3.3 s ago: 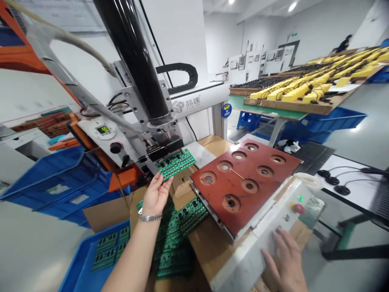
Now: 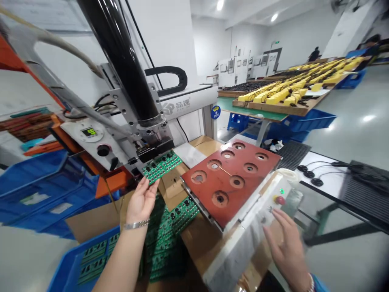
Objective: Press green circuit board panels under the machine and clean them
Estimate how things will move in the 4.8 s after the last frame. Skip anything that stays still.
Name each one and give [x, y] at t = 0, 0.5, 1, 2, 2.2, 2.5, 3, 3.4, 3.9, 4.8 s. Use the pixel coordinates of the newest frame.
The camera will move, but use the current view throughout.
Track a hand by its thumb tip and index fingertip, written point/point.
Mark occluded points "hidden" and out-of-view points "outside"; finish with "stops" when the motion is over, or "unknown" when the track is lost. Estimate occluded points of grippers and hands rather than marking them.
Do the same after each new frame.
green circuit board panel: [162, 166] [146, 213] outside hidden hidden hidden hidden hidden hidden hidden
thin wooden stick: [225, 170] [227, 192] [230, 237] outside outside outside outside outside outside outside
left hand: [148, 180]/[145, 176] [131, 237]/[125, 232] outside unknown

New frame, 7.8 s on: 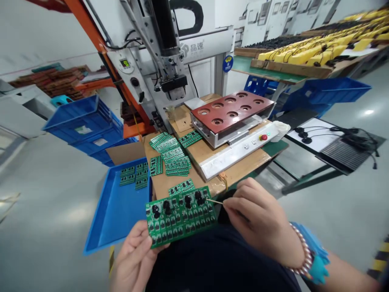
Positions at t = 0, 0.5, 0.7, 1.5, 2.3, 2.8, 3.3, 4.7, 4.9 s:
green circuit board panel: [181, 216] [186, 215] [186, 216] stops
thin wooden stick: [216, 202] [207, 208] [208, 210] [208, 208] [207, 211] [205, 212] [209, 209] [209, 205] [208, 208]
left hand: [152, 236]/[150, 222] [154, 235]/[153, 222] [154, 238]/[153, 224] [155, 237]/[154, 226] [156, 238]/[156, 226] [157, 240]/[156, 228] [155, 240]/[155, 230] stops
right hand: [230, 208]/[224, 209] [223, 212]/[216, 214] [222, 212]/[215, 214] [224, 213]/[217, 215] [222, 217]/[216, 218] [221, 217]/[214, 219] [225, 214]/[219, 216] [225, 210]/[218, 212] [223, 213]/[216, 215]

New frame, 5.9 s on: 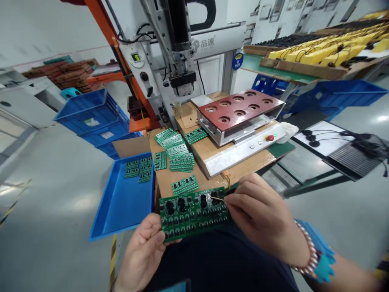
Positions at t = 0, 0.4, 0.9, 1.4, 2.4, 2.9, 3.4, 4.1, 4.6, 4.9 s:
green circuit board panel: [194, 214] [194, 213] [193, 211] [202, 215] [203, 216] [203, 218] [203, 216] [204, 219] [203, 217] [202, 217]
thin wooden stick: [217, 199] [217, 197] [217, 199] [204, 205] [204, 207] [205, 203] [205, 207] [203, 205] [204, 209] [204, 211]
left hand: [164, 230]/[163, 224] [163, 229]/[164, 225] [164, 229]/[163, 218] [173, 235]/[172, 223] [174, 235]/[172, 223] [175, 236]/[173, 224] [174, 236]/[172, 225] [175, 238]/[173, 225] [174, 235]/[172, 223] [174, 235]/[172, 222]
right hand: [231, 205]/[224, 206] [231, 203]/[225, 204] [233, 206]/[228, 206] [219, 210]/[212, 210] [220, 212]/[212, 214] [221, 209]/[214, 210] [221, 212]/[212, 213] [219, 210]/[211, 211] [219, 214]/[212, 215] [221, 215]/[213, 216]

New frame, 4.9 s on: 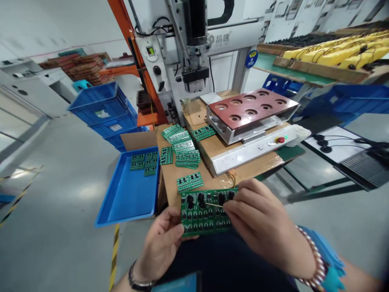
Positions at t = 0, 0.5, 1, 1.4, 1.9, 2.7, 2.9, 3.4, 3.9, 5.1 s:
thin wooden stick: [215, 205] [215, 207] [215, 207] [216, 207] [211, 209] [215, 208] [214, 209] [216, 204] [216, 206] [206, 205]
right hand: [232, 210]/[224, 211] [231, 213]/[224, 215] [232, 213]/[225, 215] [231, 212]/[224, 213] [229, 213]/[231, 225] [233, 214]/[225, 217] [231, 215]/[223, 218] [231, 211]/[224, 212] [232, 212]/[225, 215] [222, 208]/[215, 211]

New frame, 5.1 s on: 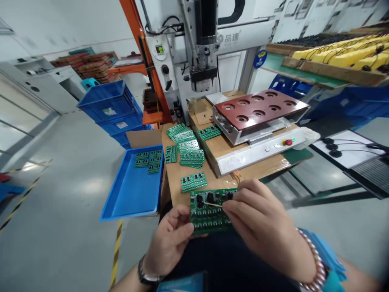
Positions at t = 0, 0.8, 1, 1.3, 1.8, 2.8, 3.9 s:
right hand: [230, 209]/[223, 211] [227, 210]/[219, 212] [226, 213]/[218, 215] [225, 214]/[218, 216] [230, 214]/[222, 217] [223, 216]/[218, 219] [225, 216]/[219, 218]

